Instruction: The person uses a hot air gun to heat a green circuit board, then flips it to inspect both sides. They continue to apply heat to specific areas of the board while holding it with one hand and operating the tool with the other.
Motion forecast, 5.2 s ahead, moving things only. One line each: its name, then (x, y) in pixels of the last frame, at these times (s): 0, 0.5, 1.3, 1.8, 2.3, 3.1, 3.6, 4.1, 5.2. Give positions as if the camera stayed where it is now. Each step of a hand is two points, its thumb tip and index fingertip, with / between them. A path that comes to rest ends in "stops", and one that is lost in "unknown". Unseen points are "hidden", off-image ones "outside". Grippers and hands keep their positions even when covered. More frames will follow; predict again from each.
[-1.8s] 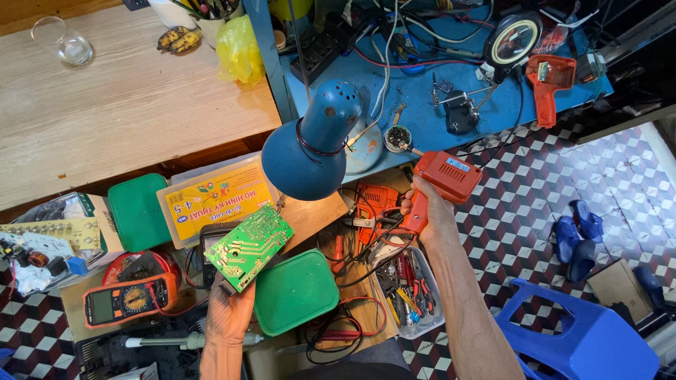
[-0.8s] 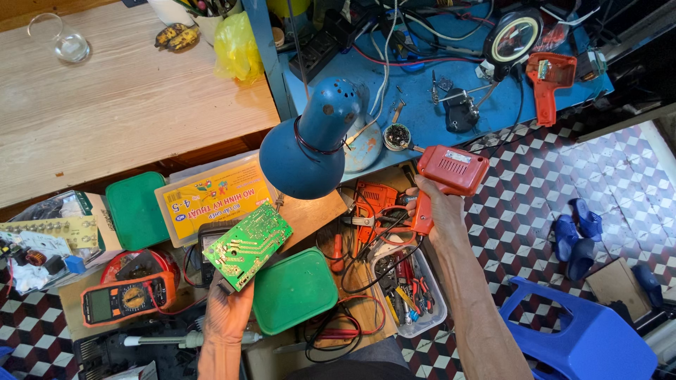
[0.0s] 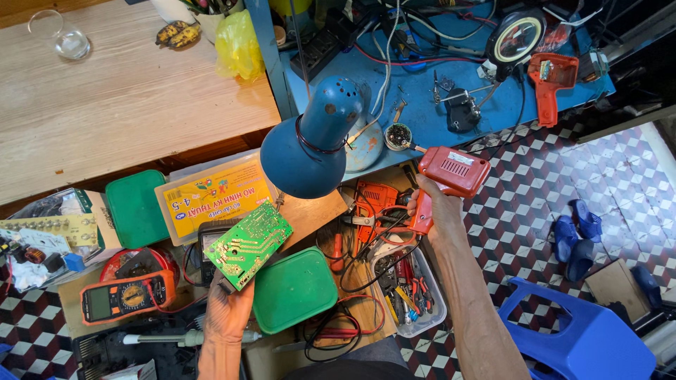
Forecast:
green circuit board: (248, 246) (249, 246) (249, 246) (250, 248) (251, 248) (257, 251) (253, 246) (254, 247) (268, 242)
orange soldering gun: (449, 176) (450, 175) (456, 181) (451, 216) (437, 262) (435, 252) (370, 282) (326, 289) (319, 294)
left hand: (220, 266)/(228, 252) (220, 267)/(228, 252) (219, 268)/(229, 252) (221, 271)/(230, 255) (224, 270)/(231, 255) (230, 274)/(238, 257) (227, 267)/(234, 252) (229, 268)/(234, 252) (257, 241)/(265, 223)
right hand: (420, 177)/(423, 178) (421, 176)/(422, 177) (424, 183)/(428, 179) (414, 220)/(416, 214) (399, 274)/(401, 265) (399, 263)/(407, 240) (356, 301)/(353, 304) (317, 314)/(319, 313) (278, 278)/(278, 237)

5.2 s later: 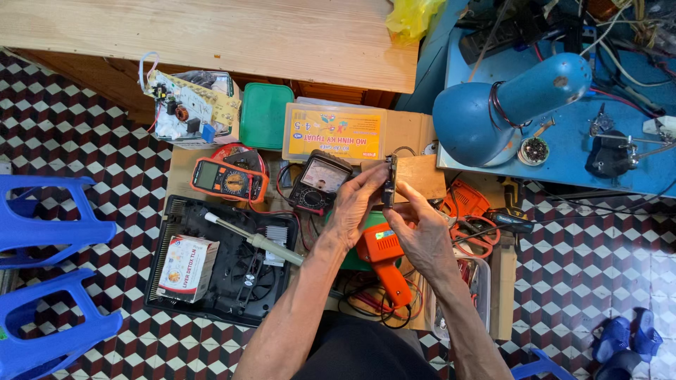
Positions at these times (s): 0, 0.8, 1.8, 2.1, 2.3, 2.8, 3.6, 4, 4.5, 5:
green circuit board: (390, 182) (406, 179) (419, 192) (427, 194) (427, 194) (426, 194) (425, 195) (391, 187) (367, 184) (401, 177)
left hand: (382, 175)/(389, 167) (400, 173)/(402, 164) (420, 205)/(416, 188) (431, 214)/(426, 194) (432, 213)/(426, 193) (431, 212)/(425, 192) (428, 214)/(421, 192) (403, 214)/(381, 199) (338, 197)/(334, 194) (363, 169)/(357, 159)
right hand: (388, 215)/(401, 182) (407, 206)/(412, 183) (425, 238)/(429, 216) (431, 247)/(436, 225) (431, 247)/(436, 225) (431, 247)/(437, 226) (428, 246)/(434, 224) (392, 231)/(397, 211) (409, 201)/(414, 192) (435, 182)/(434, 174)

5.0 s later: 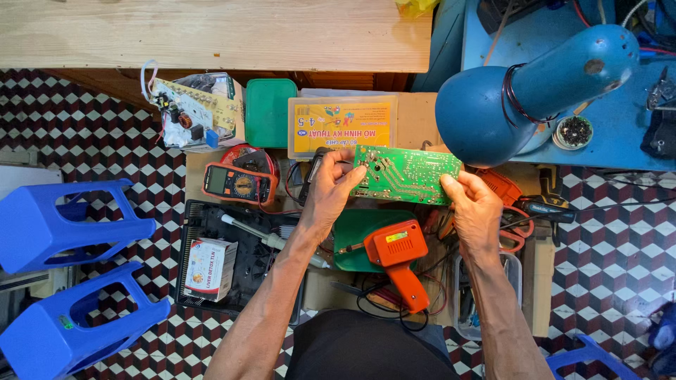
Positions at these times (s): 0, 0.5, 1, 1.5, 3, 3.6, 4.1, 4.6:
green circuit board: (407, 175) (426, 178) (427, 181) (432, 177) (436, 184) (405, 209) (414, 206) (400, 196)
left hand: (361, 171)/(356, 157) (401, 160)/(394, 158) (398, 161)/(390, 168) (390, 151)/(398, 158) (418, 175)/(414, 158) (379, 227)/(389, 203) (391, 225)/(379, 196) (377, 210)/(338, 157)
right hand: (446, 179)/(446, 168) (466, 188)/(467, 182) (469, 187)/(471, 182) (474, 183)/(470, 180) (468, 195)/(462, 191) (449, 202)/(429, 195) (460, 204)/(436, 192) (459, 210)/(444, 196)

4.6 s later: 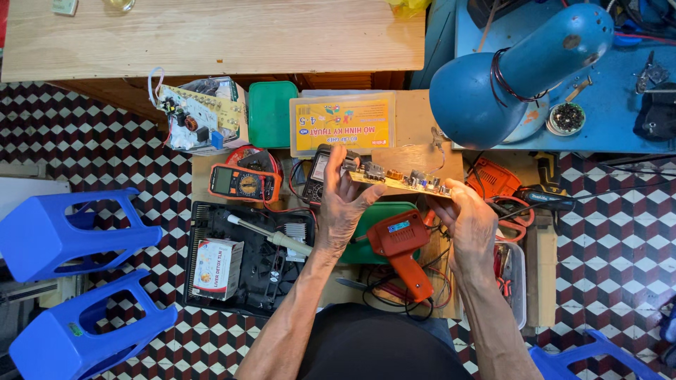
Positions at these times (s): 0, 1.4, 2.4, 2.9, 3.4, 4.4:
left hand: (378, 193)/(340, 147) (384, 194)/(351, 150) (383, 196)/(354, 158) (388, 194)/(363, 162) (385, 204)/(364, 164) (370, 189)/(371, 179)
right hand: (460, 191)/(445, 180) (457, 200)/(449, 189) (462, 194)/(455, 182) (467, 186)/(459, 178) (465, 176)/(456, 171) (464, 170)/(454, 168)

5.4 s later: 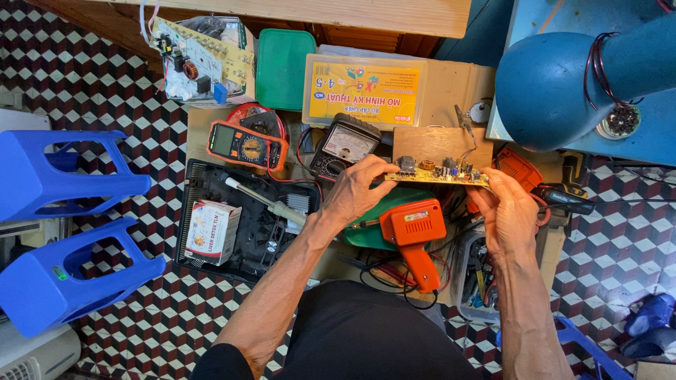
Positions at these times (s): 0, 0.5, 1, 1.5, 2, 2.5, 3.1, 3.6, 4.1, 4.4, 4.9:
green circuit board: (436, 175) (437, 167) (443, 167) (455, 156) (471, 165) (468, 179) (460, 183) (459, 183) stops
left hand: (394, 185)/(397, 169) (390, 185)/(396, 166) (384, 183)/(404, 163) (413, 176)/(426, 154) (470, 208)/(473, 183) (457, 209)/(457, 173) (450, 212)/(452, 177) (448, 209)/(454, 179) stops
right hand: (495, 177)/(486, 169) (483, 174)/(490, 156) (481, 184)/(490, 165) (484, 162)/(506, 140) (483, 176)/(457, 169) (486, 172)/(459, 171) (481, 177)/(455, 175) (479, 176)/(455, 177) (475, 176)/(449, 175) stops

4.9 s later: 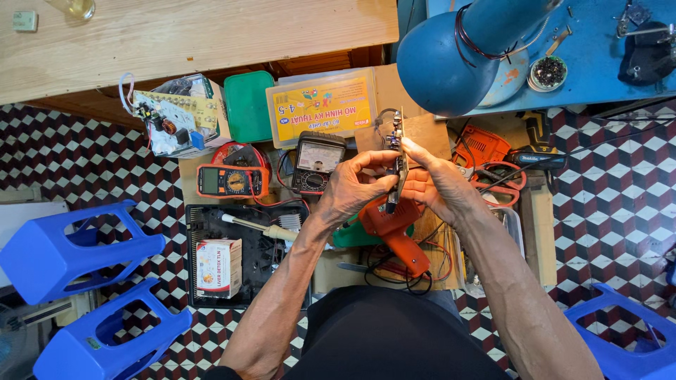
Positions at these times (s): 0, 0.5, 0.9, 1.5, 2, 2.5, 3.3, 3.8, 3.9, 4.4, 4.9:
green circuit board: (399, 156) (398, 156) (394, 148) (395, 146) (398, 146) (398, 138) (396, 134) (371, 141) (366, 142) (359, 139) (356, 143)
orange soldering gun: (393, 223) (393, 223) (393, 223) (393, 223) (393, 223) (393, 223) (393, 223) (393, 218) (394, 219) (402, 222) (614, 199)
left hand: (393, 182)/(395, 157) (393, 181)/(394, 157) (389, 166)/(394, 142) (390, 159)/(393, 138) (391, 154)/(395, 134) (393, 138)/(397, 122) (390, 133)/(393, 120) (351, 146)/(357, 131) (344, 147)/(353, 132) (333, 145)/(343, 130) (334, 152)/(343, 134)
right hand: (411, 145)/(396, 154) (410, 146)/(402, 156) (409, 129)/(395, 149) (408, 124)/(394, 144) (411, 120)/(396, 137) (415, 104)/(395, 140) (419, 107)/(395, 138) (398, 249)/(425, 225) (394, 253)/(421, 233) (395, 248)/(401, 260) (551, 201)/(558, 191)

